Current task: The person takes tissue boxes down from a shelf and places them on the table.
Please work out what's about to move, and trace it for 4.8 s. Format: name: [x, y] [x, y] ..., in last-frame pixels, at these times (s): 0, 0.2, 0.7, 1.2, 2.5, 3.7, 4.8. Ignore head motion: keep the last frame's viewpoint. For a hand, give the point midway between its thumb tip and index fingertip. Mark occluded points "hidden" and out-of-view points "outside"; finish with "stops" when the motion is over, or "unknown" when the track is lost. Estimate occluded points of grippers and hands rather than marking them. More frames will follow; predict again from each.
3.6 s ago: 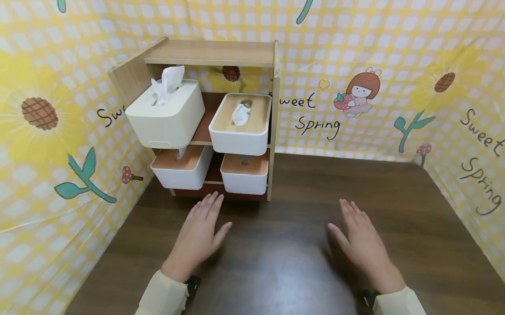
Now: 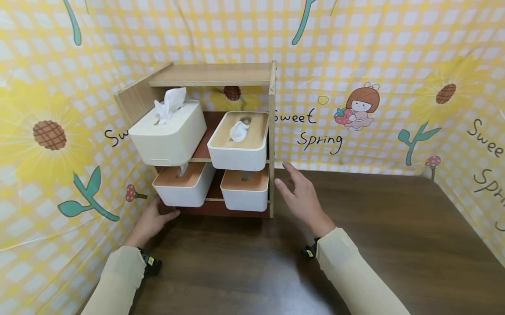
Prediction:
small wooden shelf unit: [209, 143] [209, 143] [209, 143] [209, 143] [210, 143] [226, 144] [256, 147]
white tissue box with light bamboo lid: [239, 140] [239, 140] [239, 140] [239, 140] [239, 140] [256, 142] [291, 145]
left hand: [166, 198] [167, 199] [171, 200] [171, 200] [166, 199] [176, 199] [201, 199]
right hand: [271, 170] [268, 167] [263, 158] [263, 154] [263, 154] [279, 158] [308, 164]

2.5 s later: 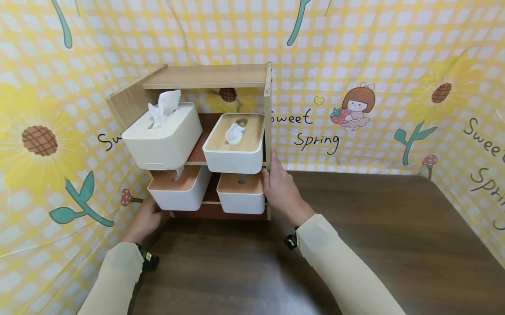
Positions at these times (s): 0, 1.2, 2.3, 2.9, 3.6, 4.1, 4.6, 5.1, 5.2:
small wooden shelf unit: [205, 145] [221, 147] [251, 149] [268, 148] [285, 147] [290, 147] stops
white tissue box with light bamboo lid: [234, 143] [252, 144] [287, 146] [306, 146] [326, 145] [331, 145] stops
left hand: [162, 202] [173, 202] [197, 202] [211, 202] [224, 198] stops
right hand: [259, 156] [276, 160] [305, 166] [322, 173] [337, 168] [342, 166] stops

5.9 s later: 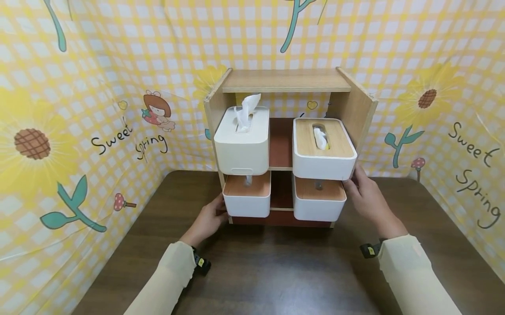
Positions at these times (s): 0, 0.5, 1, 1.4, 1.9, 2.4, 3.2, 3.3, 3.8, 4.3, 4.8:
right hand: [334, 170] [335, 169] [340, 174] [338, 178] [335, 186] [334, 188] [342, 173] [344, 170] [350, 158] [351, 150] [352, 145]

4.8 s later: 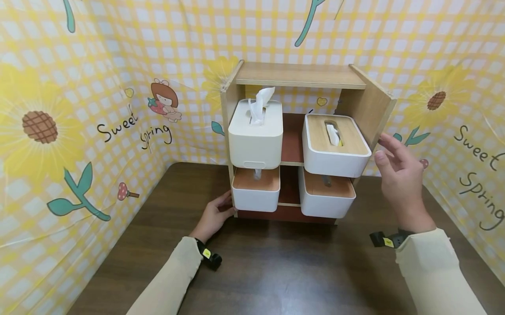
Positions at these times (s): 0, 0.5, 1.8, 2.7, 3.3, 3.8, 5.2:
right hand: [366, 143] [367, 139] [336, 140] [323, 148] [316, 151] [311, 151] [306, 152]

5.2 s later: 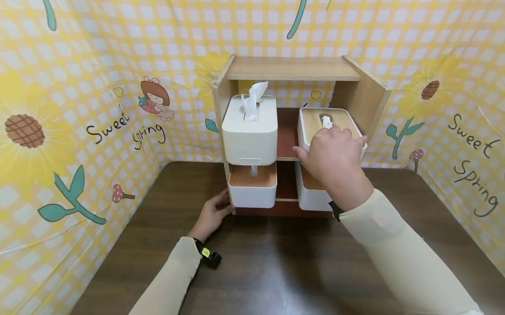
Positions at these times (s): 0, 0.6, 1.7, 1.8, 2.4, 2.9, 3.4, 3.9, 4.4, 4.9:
right hand: [301, 147] [302, 146] [307, 144] [307, 144] [297, 147] [305, 145] [306, 145] [310, 147] [314, 149] [315, 156]

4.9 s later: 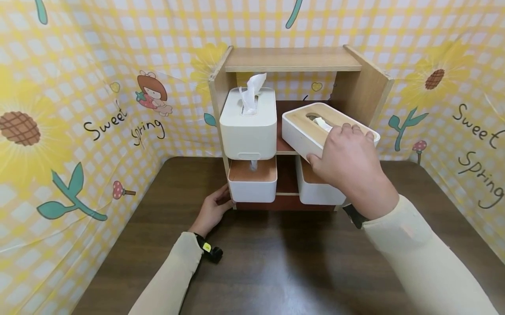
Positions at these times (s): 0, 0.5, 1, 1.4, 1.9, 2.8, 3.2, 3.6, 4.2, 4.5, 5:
white tissue box with light bamboo lid: [328, 135] [330, 137] [333, 139] [335, 142] [335, 145] [337, 156] [340, 161] [347, 163] [351, 167] [353, 171] [354, 180]
right hand: [315, 151] [318, 154] [325, 160] [328, 165] [334, 169] [343, 183] [348, 188] [354, 184] [357, 177] [360, 186] [361, 190]

